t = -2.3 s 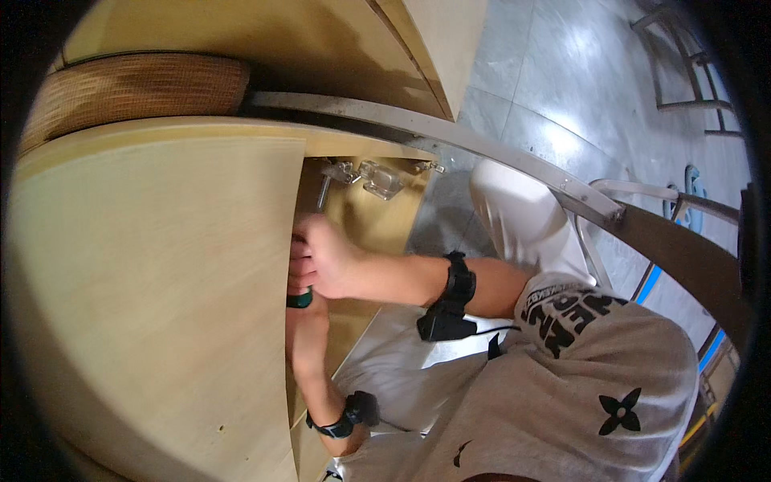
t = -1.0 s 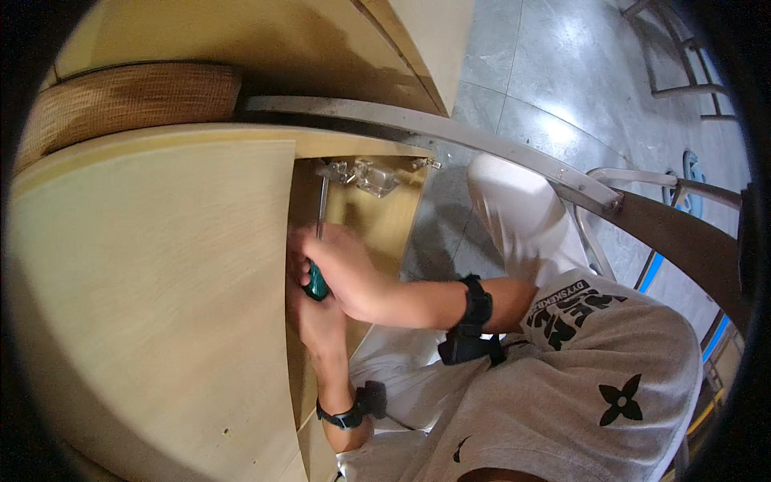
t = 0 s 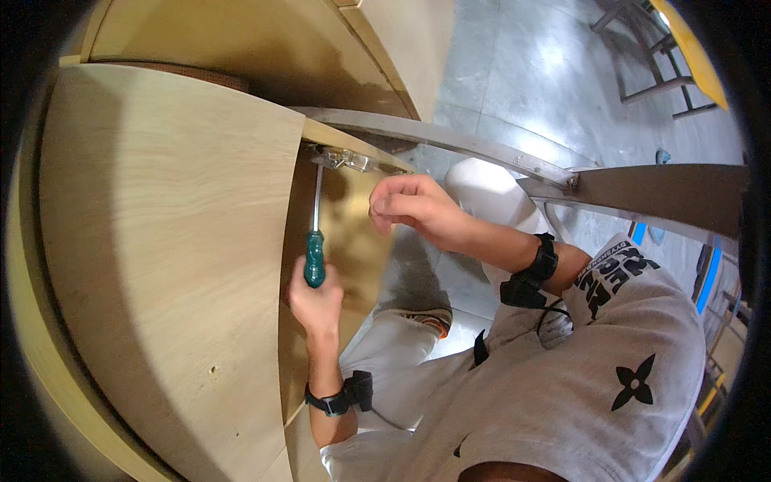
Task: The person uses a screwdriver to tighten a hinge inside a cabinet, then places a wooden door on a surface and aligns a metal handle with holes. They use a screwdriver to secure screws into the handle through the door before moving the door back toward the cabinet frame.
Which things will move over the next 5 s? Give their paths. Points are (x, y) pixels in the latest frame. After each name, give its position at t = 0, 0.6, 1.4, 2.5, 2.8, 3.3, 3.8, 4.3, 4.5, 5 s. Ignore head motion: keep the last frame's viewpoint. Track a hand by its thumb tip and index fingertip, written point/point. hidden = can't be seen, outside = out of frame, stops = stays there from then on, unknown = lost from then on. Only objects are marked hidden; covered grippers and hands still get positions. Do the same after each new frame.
green-handled screwdriver: (316, 231) (307, 228) (306, 232) (304, 238) (306, 240) (307, 239) (299, 239) (287, 243) (291, 243) (282, 239)
left hand: (323, 261)/(321, 262) (312, 244)/(310, 249) (310, 246)/(313, 260) (302, 257)/(322, 268) (301, 259)/(320, 271) (302, 257)/(318, 267) (290, 256)/(311, 268) (268, 265)/(298, 261) (279, 265)/(307, 268) (285, 252)/(281, 255)
right hand: (382, 206)/(378, 214) (419, 189)/(414, 194) (401, 188)/(401, 186) (418, 184)/(418, 184) (419, 180)/(420, 182) (422, 183)/(421, 181) (416, 186)/(417, 189) (374, 264)/(375, 263) (379, 263)/(378, 264) (360, 263)/(358, 267)

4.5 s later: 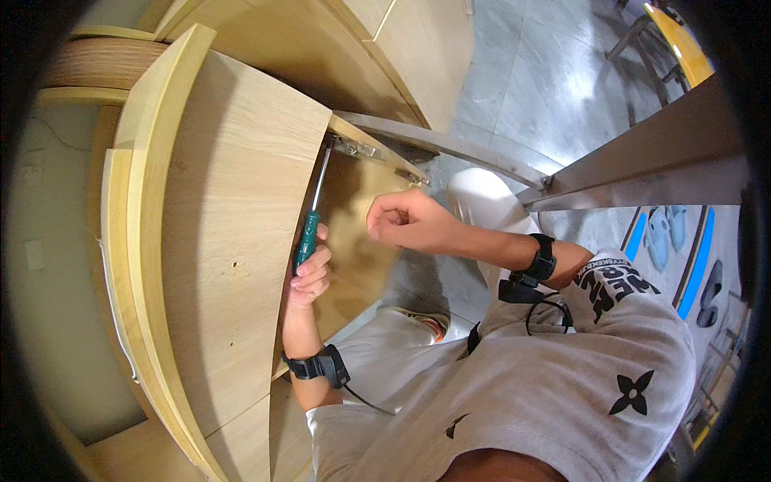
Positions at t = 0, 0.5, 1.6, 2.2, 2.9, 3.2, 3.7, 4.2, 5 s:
left hand: (300, 229)/(321, 232) (307, 218)/(303, 223) (308, 238)/(309, 232) (319, 239)/(309, 221) (314, 254)/(293, 242) (318, 255)/(304, 246) (312, 253)/(303, 246) (316, 256)/(313, 250) (313, 251)/(306, 244)
right hand: (378, 235)/(377, 235) (364, 235)/(363, 238) (355, 201)/(356, 210) (332, 215)/(335, 223) (304, 238)/(323, 245) (309, 229)/(326, 241) (308, 221)/(325, 233) (306, 216)/(319, 226) (304, 225)/(315, 232)

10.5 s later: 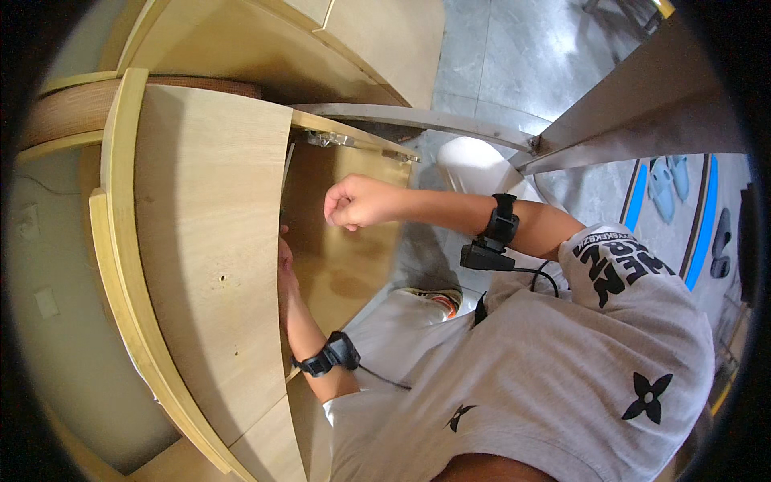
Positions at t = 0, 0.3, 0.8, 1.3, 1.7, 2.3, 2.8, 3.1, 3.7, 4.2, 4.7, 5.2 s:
left hand: (261, 235)/(262, 219) (264, 242)/(286, 226) (272, 237)/(290, 227) (261, 235)/(271, 220) (264, 233)/(264, 223) (270, 233)/(270, 219) (271, 227)/(260, 216) (264, 226)/(286, 204) (268, 231)/(271, 212) (267, 227)/(278, 211) (266, 235)/(289, 211) (272, 227)/(289, 203)

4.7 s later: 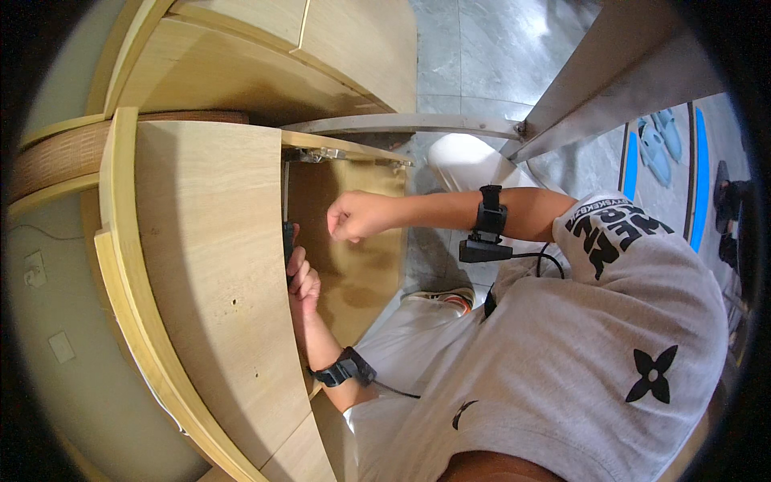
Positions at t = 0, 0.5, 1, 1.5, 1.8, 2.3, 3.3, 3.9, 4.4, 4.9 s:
green-handled screwdriver: (287, 221) (292, 215) (289, 213) (299, 219) hidden hidden hidden hidden (342, 389) (246, 460)
left hand: (272, 256)/(292, 229) (277, 246)/(291, 221) (266, 239)/(265, 226) (281, 239)/(304, 220) (268, 246)/(276, 227) (279, 249)/(300, 237) (306, 230)/(280, 226) (314, 242)/(297, 231) (359, 373)/(344, 360) (262, 466)/(251, 468)
right hand: (338, 236)/(340, 237) (340, 240)/(340, 242) (345, 240)/(347, 240) (355, 233)/(358, 232) (354, 235)/(356, 235) (350, 228)/(352, 227) (353, 222)/(357, 223) (373, 188)/(371, 190) (319, 165)/(321, 168) (291, 162)/(292, 163)

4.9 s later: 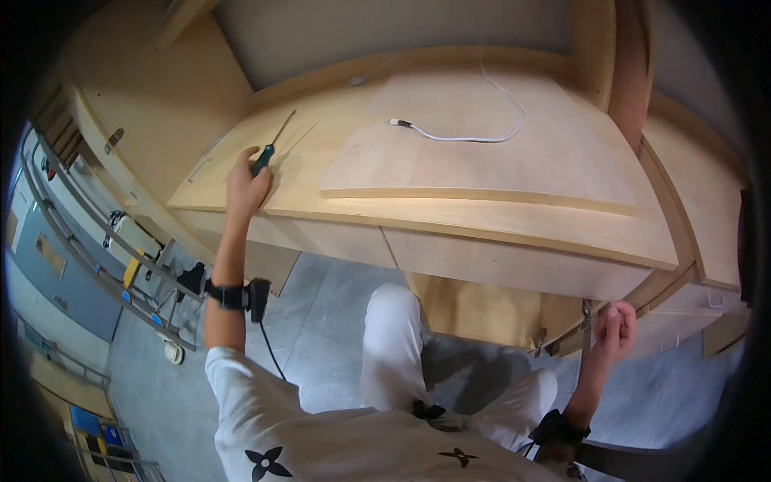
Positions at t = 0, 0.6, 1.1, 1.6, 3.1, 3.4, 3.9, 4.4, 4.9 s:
green-handled screwdriver: (272, 143) (299, 146) (292, 152) (305, 162) (286, 158) stops
wooden cabinet door panel: (479, 139) (479, 139) (479, 139) (479, 139) (486, 145) (475, 165) (463, 184) (467, 166) (467, 165)
white charging cable: (516, 130) (516, 130) (522, 119) (387, 127) (396, 103) stops
left hand: (268, 166)/(263, 148) (290, 167)/(287, 153) (304, 182)/(303, 169) (318, 199)/(315, 182) (378, 241)/(369, 212) (362, 268)/(354, 247) (339, 260)/(328, 229) (338, 239)/(382, 176) (336, 250)/(385, 180)
right hand: (616, 309)/(612, 308) (624, 316)/(621, 314) (495, 181)/(501, 162) (359, 151)/(357, 142) (583, 273)/(601, 274) (580, 299)/(600, 295) (587, 318)/(596, 308) (578, 308)/(586, 226) (570, 328)/(581, 230)

